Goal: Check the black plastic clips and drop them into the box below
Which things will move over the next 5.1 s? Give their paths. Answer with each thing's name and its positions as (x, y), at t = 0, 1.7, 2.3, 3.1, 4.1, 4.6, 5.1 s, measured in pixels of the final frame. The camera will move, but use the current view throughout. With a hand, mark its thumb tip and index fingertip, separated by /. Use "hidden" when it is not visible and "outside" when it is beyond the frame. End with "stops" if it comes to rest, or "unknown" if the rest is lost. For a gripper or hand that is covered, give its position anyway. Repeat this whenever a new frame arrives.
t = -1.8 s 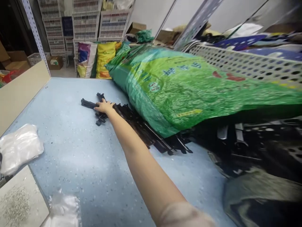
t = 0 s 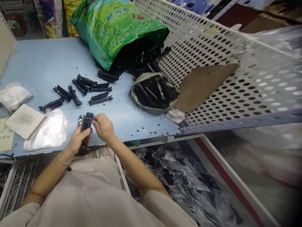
black plastic clip bundle: (75, 95) (75, 95) (75, 95) (75, 95) (75, 96) (75, 124) (62, 121)
black plastic clip bundle: (100, 98) (100, 98) (97, 87) (84, 122) (78, 133) (75, 132) (73, 131)
left hand: (90, 127)/(90, 127) (81, 114)/(81, 111) (73, 126)/(70, 129) (84, 117)/(85, 113) (74, 121)/(72, 114) (74, 120)/(71, 111) (64, 119)/(58, 109)
right hand: (93, 119)/(92, 120) (87, 122)/(89, 122) (101, 89)/(102, 86) (88, 115)/(90, 115) (80, 101)/(81, 102) (79, 112)/(81, 114) (76, 124)/(79, 131)

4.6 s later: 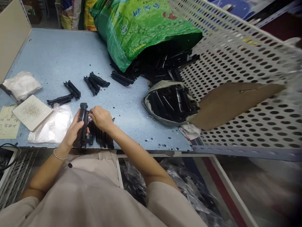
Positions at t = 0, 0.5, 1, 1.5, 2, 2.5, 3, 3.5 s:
black plastic clip bundle: (83, 124) (70, 118) (87, 129) (87, 121) (60, 120) (61, 121) (65, 120) (66, 137)
black plastic clip bundle: (81, 132) (80, 131) (101, 129) stops
black plastic clip bundle: (101, 136) (101, 136) (108, 127) (120, 116) stops
black plastic clip bundle: (109, 139) (109, 139) (123, 124) (132, 128) stops
small clear plastic bag: hidden hidden hidden hidden (56, 131) (56, 131) (57, 131) (60, 123)
left hand: (83, 120)/(80, 109) (71, 117)/(67, 105) (87, 127)/(84, 122) (67, 129)/(64, 129) (56, 127)/(55, 129) (58, 129)/(57, 130) (60, 130)/(58, 132) (54, 131)/(58, 120)
right hand: (88, 111)/(89, 113) (83, 124)/(85, 131) (103, 120)/(102, 117) (92, 132)/(90, 127) (68, 124)/(67, 126) (70, 125)/(69, 127) (73, 126)/(71, 127) (78, 140)/(73, 138)

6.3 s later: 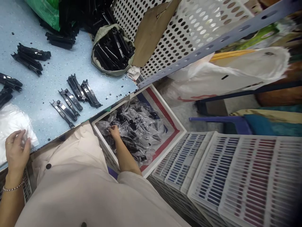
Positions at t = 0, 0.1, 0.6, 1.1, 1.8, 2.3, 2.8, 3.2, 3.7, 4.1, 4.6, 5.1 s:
black clips in clear bag: hidden (109, 126) (96, 134) (90, 129) (92, 138) (91, 137) (89, 134) (90, 134) (92, 132) (93, 131) (91, 128) (90, 134)
left hand: (30, 138)/(25, 130) (29, 140)/(22, 131) (98, 145)/(95, 123) (92, 135)/(90, 122) (82, 152)/(97, 139) (85, 147)/(94, 142) (89, 142)/(96, 131) (90, 143)/(99, 125) (86, 145)/(97, 125) (87, 145)/(95, 121) (89, 134)/(93, 120) (84, 137)/(87, 129)

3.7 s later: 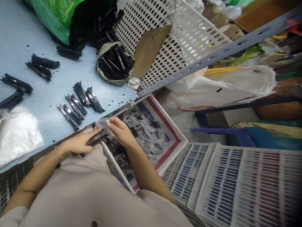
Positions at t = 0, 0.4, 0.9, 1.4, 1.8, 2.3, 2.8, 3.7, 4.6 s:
black clips in clear bag: (97, 135) (97, 135) (95, 131) (94, 138) (99, 145) (110, 141) (110, 138) (112, 132) hidden
left hand: (90, 148)/(101, 129) (91, 148)/(99, 125) (93, 138)/(97, 124) (89, 140)/(91, 133) (84, 151)/(87, 143) (84, 151)/(88, 142) (80, 146)/(83, 139) (75, 148)/(76, 142) (76, 148)/(76, 142)
right hand: (106, 123)/(107, 124) (105, 128)/(104, 129) (100, 136)/(98, 136) (99, 144)/(99, 144) (96, 156)/(97, 156) (117, 141)/(117, 141) (115, 136)/(115, 136) (117, 136)/(115, 126) (127, 134)/(132, 132)

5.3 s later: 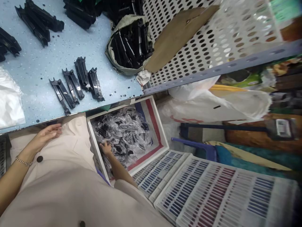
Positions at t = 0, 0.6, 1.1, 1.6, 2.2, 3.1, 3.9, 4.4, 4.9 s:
black plastic clip bundle: (62, 95) (62, 95) (62, 95) (54, 96) (1, 92) (28, 115) (88, 98) hidden hidden
small clear plastic bag: hidden hidden hidden hidden outside (4, 100) (82, 99) hidden hidden
left hand: (56, 132)/(60, 125) (58, 134)/(62, 127) (46, 137)/(51, 125) (21, 109)/(14, 110) (1, 108)/(3, 111) (6, 117)/(3, 97) (58, 132)/(71, 120) (36, 125)/(41, 113) (7, 106)/(9, 108)

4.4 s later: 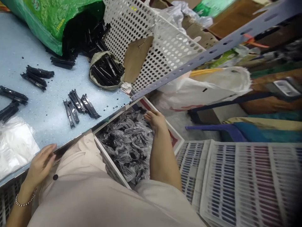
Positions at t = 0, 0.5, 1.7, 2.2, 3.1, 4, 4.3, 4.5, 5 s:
black plastic clip bundle: (71, 112) (70, 113) (48, 136) (63, 128) (145, 106) hidden hidden hidden hidden
black plastic clip bundle: (76, 102) (76, 102) (76, 102) (76, 102) (76, 102) (61, 108) (60, 115) (61, 117) (61, 119)
small clear plastic bag: hidden (23, 142) (44, 134) (61, 126) (148, 106) hidden hidden hidden hidden
small clear plastic bag: hidden hidden (48, 127) (56, 127) (56, 127) (47, 131) (49, 129) (54, 130) (54, 131)
left hand: (52, 156)/(55, 145) (27, 146)/(28, 147) (46, 155)/(46, 144) (64, 149)/(64, 140) (62, 138)/(60, 128) (36, 133)/(41, 132) (45, 128)/(52, 128) (54, 128)/(53, 125) (58, 128)/(53, 132)
right hand: (138, 109)/(141, 110) (75, 119)/(76, 116) (53, 146)/(51, 134) (67, 136)/(69, 130) (149, 101)/(150, 106) (63, 113)/(60, 113) (61, 121)/(59, 122) (62, 121)/(60, 121) (65, 124)/(62, 126)

